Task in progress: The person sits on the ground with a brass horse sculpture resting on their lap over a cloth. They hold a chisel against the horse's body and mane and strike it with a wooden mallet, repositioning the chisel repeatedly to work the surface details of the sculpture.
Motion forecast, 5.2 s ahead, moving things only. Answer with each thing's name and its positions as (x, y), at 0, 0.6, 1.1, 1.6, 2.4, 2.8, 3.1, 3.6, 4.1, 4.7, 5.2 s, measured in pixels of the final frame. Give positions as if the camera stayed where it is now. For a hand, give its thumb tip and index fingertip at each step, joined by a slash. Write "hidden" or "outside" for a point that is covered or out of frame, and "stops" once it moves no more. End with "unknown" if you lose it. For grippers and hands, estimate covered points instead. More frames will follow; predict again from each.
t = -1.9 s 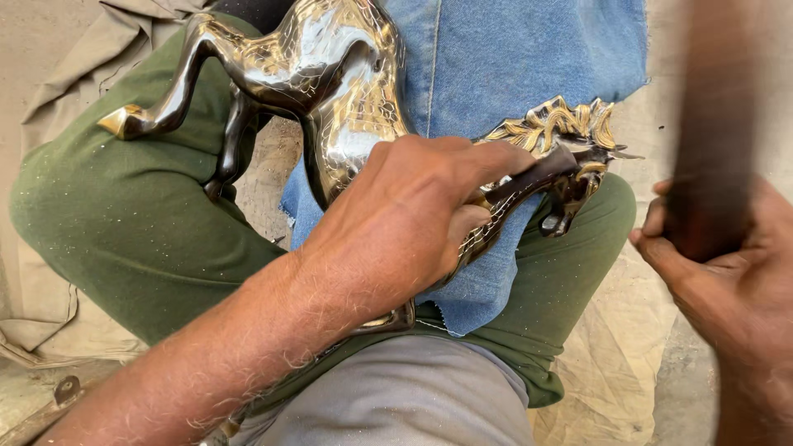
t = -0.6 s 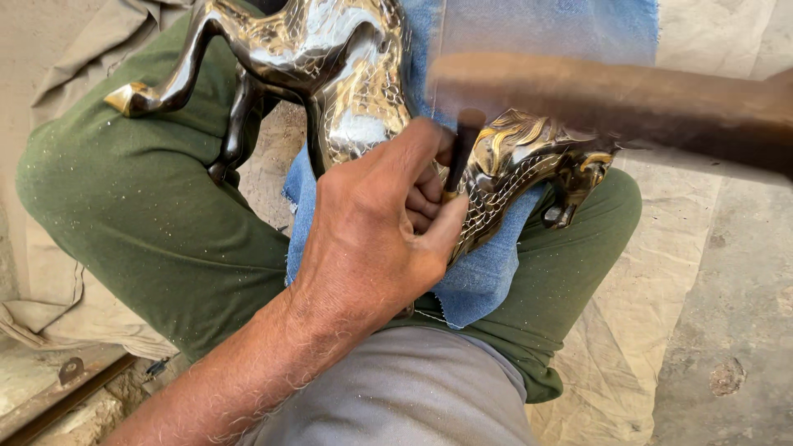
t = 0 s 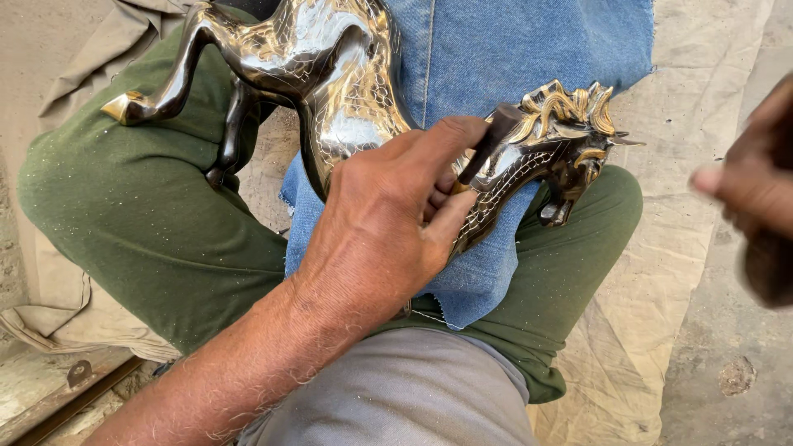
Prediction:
dark metal chisel: (487, 146) (592, 196) (576, 220) (576, 166) (552, 182) (544, 173) (565, 196) (585, 211) (577, 257) (565, 304) (568, 219)
wooden mallet stick: (768, 204) (690, 242) (714, 317) (745, 166) (747, 286) (737, 144) (677, 167) (693, 269) (681, 351) (621, 329) (703, 329)
left hand: (482, 192)/(493, 121) (550, 191)/(591, 177) (531, 210)/(585, 210) (520, 204)/(569, 150) (528, 221)/(547, 161) (523, 219)/(544, 156) (520, 224)/(560, 177) (531, 215)/(552, 203) (541, 246)/(598, 245) (539, 283)/(559, 286) (522, 250)/(577, 203)
right hand: (688, 197)/(718, 151) (618, 299)/(638, 284) (598, 309)/(620, 305) (663, 254)/(685, 246) (706, 233)/(719, 205) (689, 233)/(701, 213) (659, 258)/(675, 235) (603, 303)/(622, 283) (584, 330)/(630, 329) (553, 328)/(578, 326) (617, 325)/(677, 279)

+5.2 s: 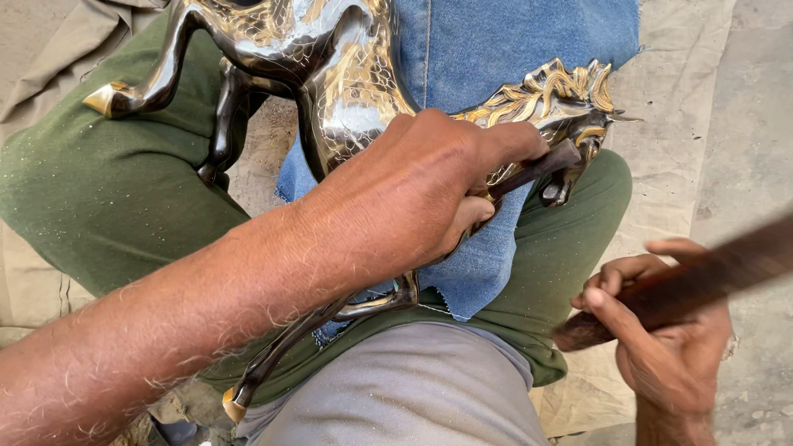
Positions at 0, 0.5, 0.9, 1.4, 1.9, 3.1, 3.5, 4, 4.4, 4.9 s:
dark metal chisel: (533, 171) (545, 201) (521, 173) (471, 172) (531, 173) (565, 213) (541, 245) (539, 236) (534, 186) (498, 161)
wooden mallet stick: (688, 285) (640, 235) (732, 131) (711, 205) (692, 274) (656, 248) (648, 326) (655, 328) (691, 238) (714, 136)
left hand: (487, 211)/(540, 152) (496, 228)/(559, 178) (487, 221)/(521, 149) (473, 215)/(468, 163) (501, 214)/(532, 145) (528, 210)/(544, 204) (502, 232)/(560, 229) (496, 232)/(550, 232) (481, 220)/(527, 177) (473, 214)/(495, 147)
right hand: (599, 290)/(658, 236) (624, 290)/(653, 272) (660, 246)/(672, 190) (669, 195)/(684, 164) (674, 223)/(704, 189) (555, 302)/(572, 289) (555, 309)/(573, 312) (550, 314)/(573, 310) (584, 275)/(605, 264) (626, 221)/(651, 197)

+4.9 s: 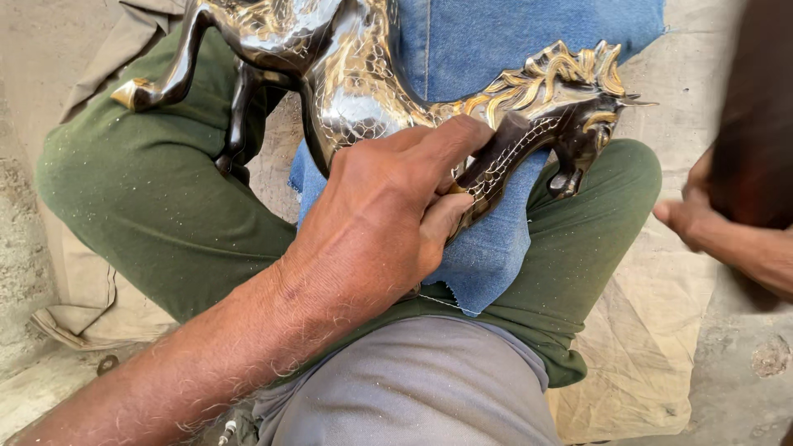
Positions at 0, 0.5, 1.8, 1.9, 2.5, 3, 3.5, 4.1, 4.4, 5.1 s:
dark metal chisel: (491, 151) (469, 155) (551, 184) (557, 194) (536, 247) (542, 258) (496, 181) (468, 172) (465, 172) (425, 85)
wooden mallet stick: (758, 124) (789, 126) (627, 219) (695, 217) (610, 293) (632, 277) (730, 188) (724, 120) (781, 294) (687, 325)
left hand: (466, 207)/(485, 136) (465, 207)/(460, 155) (487, 201)/(521, 181) (494, 205)/(522, 191) (513, 233)/(525, 236) (502, 251)/(555, 244) (467, 226)/(492, 160) (459, 219)/(464, 161) (465, 218)/(466, 160) (443, 152)/(433, 78)
right hand: (653, 219)/(682, 192) (693, 175)/(730, 172) (606, 285)/(621, 257) (588, 301)/(603, 279) (550, 330)/(567, 326) (543, 311)/(568, 304) (642, 289)/(664, 264) (704, 236)/(730, 227) (721, 240)/(752, 243) (583, 299)/(623, 289)

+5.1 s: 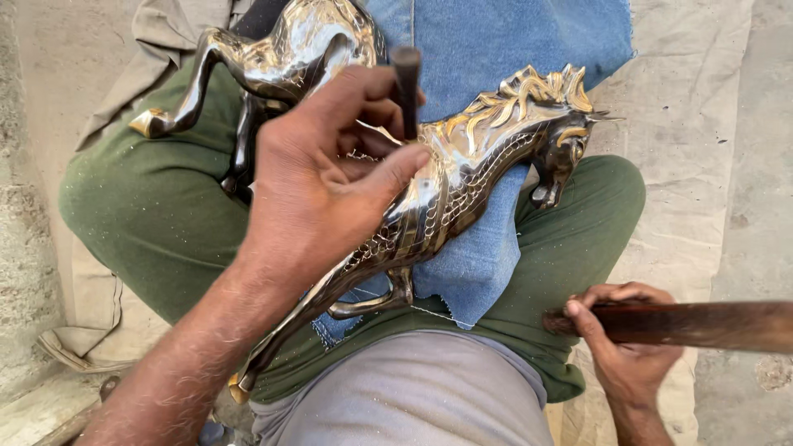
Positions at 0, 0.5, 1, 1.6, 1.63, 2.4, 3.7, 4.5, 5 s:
dark metal chisel: (408, 97) (437, 113) (429, 128) (456, 122) (455, 128) (460, 129) (481, 136) (484, 141) (487, 147)
wooden mallet stick: (682, 325) (668, 189) (735, 151) (667, 73) (598, 111) (737, 224) (716, 108) (651, 109) (694, 124)
left hand: (428, 157)/(415, 90) (440, 164)/(433, 100) (445, 169)/(425, 128) (458, 170)/(449, 108) (459, 171)/(450, 110) (459, 179)/(454, 112) (469, 183)/(477, 117) (469, 188)/(480, 129) (464, 197)/(475, 145)
right hand: (578, 303)/(616, 291) (583, 255)/(606, 237) (662, 204)/(687, 185) (675, 143)/(697, 144) (676, 142)/(698, 142) (702, 141)/(729, 142) (641, 173)/(659, 170) (625, 188)/(642, 143) (639, 186)/(672, 116)

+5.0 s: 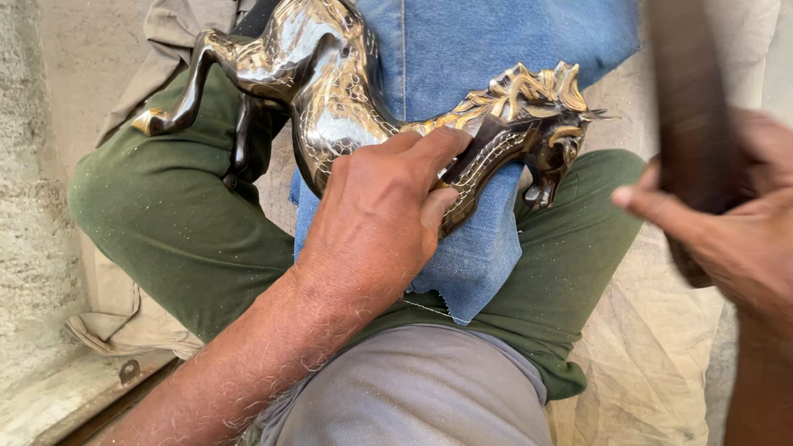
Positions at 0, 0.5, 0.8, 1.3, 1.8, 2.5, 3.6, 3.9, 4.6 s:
dark metal chisel: (471, 150) (436, 74) (481, 58) (493, 74) (495, 76) (497, 84) (477, 82) (466, 80) (450, 78)
wooden mallet stick: (691, 124) (705, 133) (716, 187) (682, 122) (751, 97) (656, 121) (626, 102) (699, 74) (638, 32)
left hand: (449, 199)/(458, 148) (435, 127)/(436, 52) (457, 109)/(475, 51) (461, 112)/(499, 49) (464, 119)/(504, 49) (452, 99)/(497, 75) (457, 116)/(473, 68) (450, 125)/(463, 67) (441, 128)/(448, 64)
right hand: (634, 188)/(669, 115) (621, 195)/(651, 167) (649, 203)/(698, 153) (613, 228)/(634, 189) (659, 224)/(694, 191) (650, 241)/(653, 204) (654, 194)/(668, 166) (656, 169)/(676, 121) (665, 138)/(681, 90)

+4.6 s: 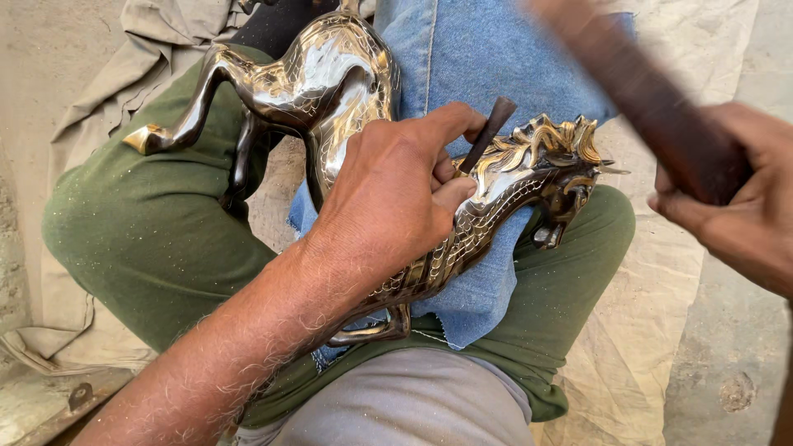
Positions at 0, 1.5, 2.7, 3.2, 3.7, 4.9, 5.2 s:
dark metal chisel: (484, 138) (466, 143) (459, 157) (465, 166) (482, 175) (363, 309) (356, 313)
wooden mallet stick: (644, 99) (730, 57) (719, 80) (738, 93) (754, 130) (625, 261) (618, 244)
brass horse sculpture: (343, 151) (343, 151) (343, 151) (343, 151) (343, 151) (385, 173) (392, 182)
left hand: (470, 184)/(484, 123) (463, 190)/(455, 138) (461, 207)/(450, 154) (462, 216)/(455, 161) (473, 218)/(480, 166) (336, 328)/(330, 298) (332, 326)/(324, 301)
right hand: (663, 198)/(681, 157) (659, 149)/(666, 104) (667, 159)/(660, 129) (665, 170)/(663, 120) (677, 195)/(685, 157) (565, 282)/(591, 259) (564, 272)/(580, 257)

